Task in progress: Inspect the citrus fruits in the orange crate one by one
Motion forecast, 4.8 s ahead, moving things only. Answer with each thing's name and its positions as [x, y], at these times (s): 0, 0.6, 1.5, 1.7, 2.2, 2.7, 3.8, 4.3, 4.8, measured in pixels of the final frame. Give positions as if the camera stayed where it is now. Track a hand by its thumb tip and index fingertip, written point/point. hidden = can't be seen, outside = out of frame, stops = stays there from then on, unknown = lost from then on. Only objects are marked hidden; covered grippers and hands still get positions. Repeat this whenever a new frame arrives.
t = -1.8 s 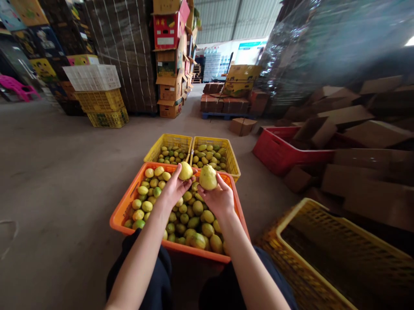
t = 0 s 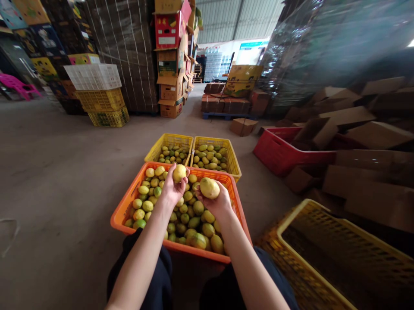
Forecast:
small yellow lemon: [179, 173] [181, 175] [181, 170] [180, 171] [184, 177] [184, 180] [185, 214] hidden hidden
large yellow-green lemon: [209, 188] [210, 185] [211, 175] [209, 179] [214, 184] [213, 186] [224, 197] [198, 224] [213, 147]
left hand: [176, 165]/[186, 167] [176, 172]/[184, 168] [176, 165]/[184, 164] [174, 167]/[182, 164] [180, 172]/[189, 170] [181, 175]/[188, 174] [186, 194]/[186, 195] unknown
right hand: [209, 176]/[206, 179] [213, 177]/[210, 177] [212, 173]/[214, 172] [214, 171]/[210, 173] [217, 172]/[210, 178] [216, 172]/[209, 179] [221, 184]/[217, 187] [193, 218]/[196, 216] [228, 156]/[229, 157]

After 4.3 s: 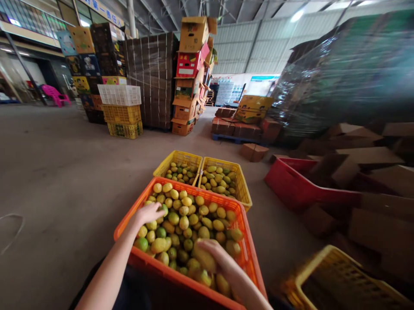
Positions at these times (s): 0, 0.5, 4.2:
large yellow-green lemon: [205, 257] [226, 174] hidden
right hand: [201, 247]/[204, 246] [240, 185]/[241, 186] [215, 232]/[216, 230]

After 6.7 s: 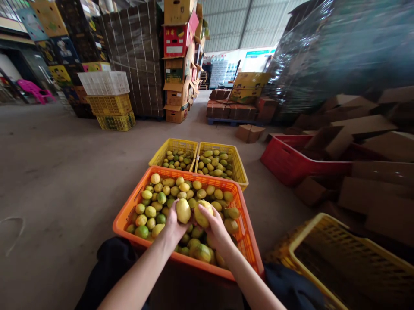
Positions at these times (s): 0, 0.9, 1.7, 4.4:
smooth yellow lemon: [183, 210] [183, 203] [175, 204] [173, 207]
left hand: [180, 200]/[183, 203] [179, 192]/[180, 194] [168, 197]/[176, 197] [167, 199]/[173, 198]
right hand: [198, 205]/[200, 206] [207, 201]/[206, 203] [210, 198]/[204, 206] unknown

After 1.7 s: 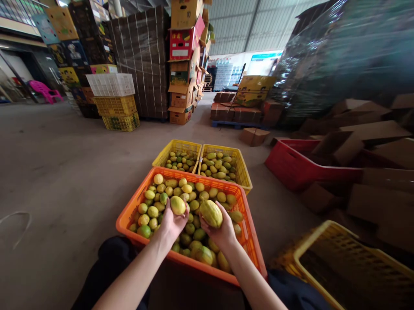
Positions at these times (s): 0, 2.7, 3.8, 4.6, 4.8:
left hand: [171, 197]/[179, 198] [170, 199]/[176, 198] [167, 198]/[171, 197] [172, 195]/[174, 195] [168, 193]/[170, 195]

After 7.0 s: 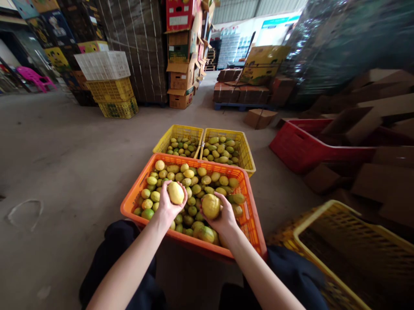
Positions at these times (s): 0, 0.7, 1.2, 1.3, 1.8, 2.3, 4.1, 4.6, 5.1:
left hand: [173, 180]/[173, 182] [173, 181]/[173, 182] [170, 180]/[172, 184] [170, 181]/[173, 184] [169, 186]/[176, 187] [170, 186]/[177, 186] [177, 182]/[186, 184] [180, 182]/[188, 184] [178, 182]/[184, 184]
right hand: [213, 193]/[211, 196] [212, 193]/[211, 197] [214, 192]/[210, 195] [214, 192]/[209, 195] [205, 192]/[204, 194] [204, 193]/[203, 194] unknown

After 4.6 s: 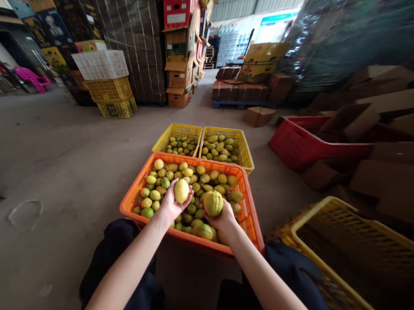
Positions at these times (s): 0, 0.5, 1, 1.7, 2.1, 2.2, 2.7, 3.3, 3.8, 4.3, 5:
smooth yellow lemon: [181, 190] [181, 190] [180, 190] [180, 194] [185, 199] [182, 196] [184, 189] [185, 177] [188, 171] stops
large wrinkled lemon: [213, 203] [211, 202] [210, 202] [215, 203] [213, 204] [211, 201] [216, 198] [241, 191] [207, 207] [223, 158] hidden
left hand: [178, 180]/[186, 182] [177, 180]/[183, 182] [175, 180]/[181, 183] [180, 178]/[184, 185] [186, 182]/[193, 193] [180, 180]/[188, 185] [184, 181]/[189, 178] [178, 175]/[181, 176] [158, 215]/[159, 219] [156, 213]/[158, 214] [160, 175]/[158, 173]
right hand: [213, 196]/[207, 194] [212, 195]/[209, 194] [213, 195]/[208, 195] [221, 188]/[212, 192] [217, 189]/[207, 196] [215, 184]/[208, 189] [219, 185]/[212, 183] [246, 183]/[239, 179] [205, 195]/[204, 198] [244, 158]/[233, 155] [197, 208]/[196, 211]

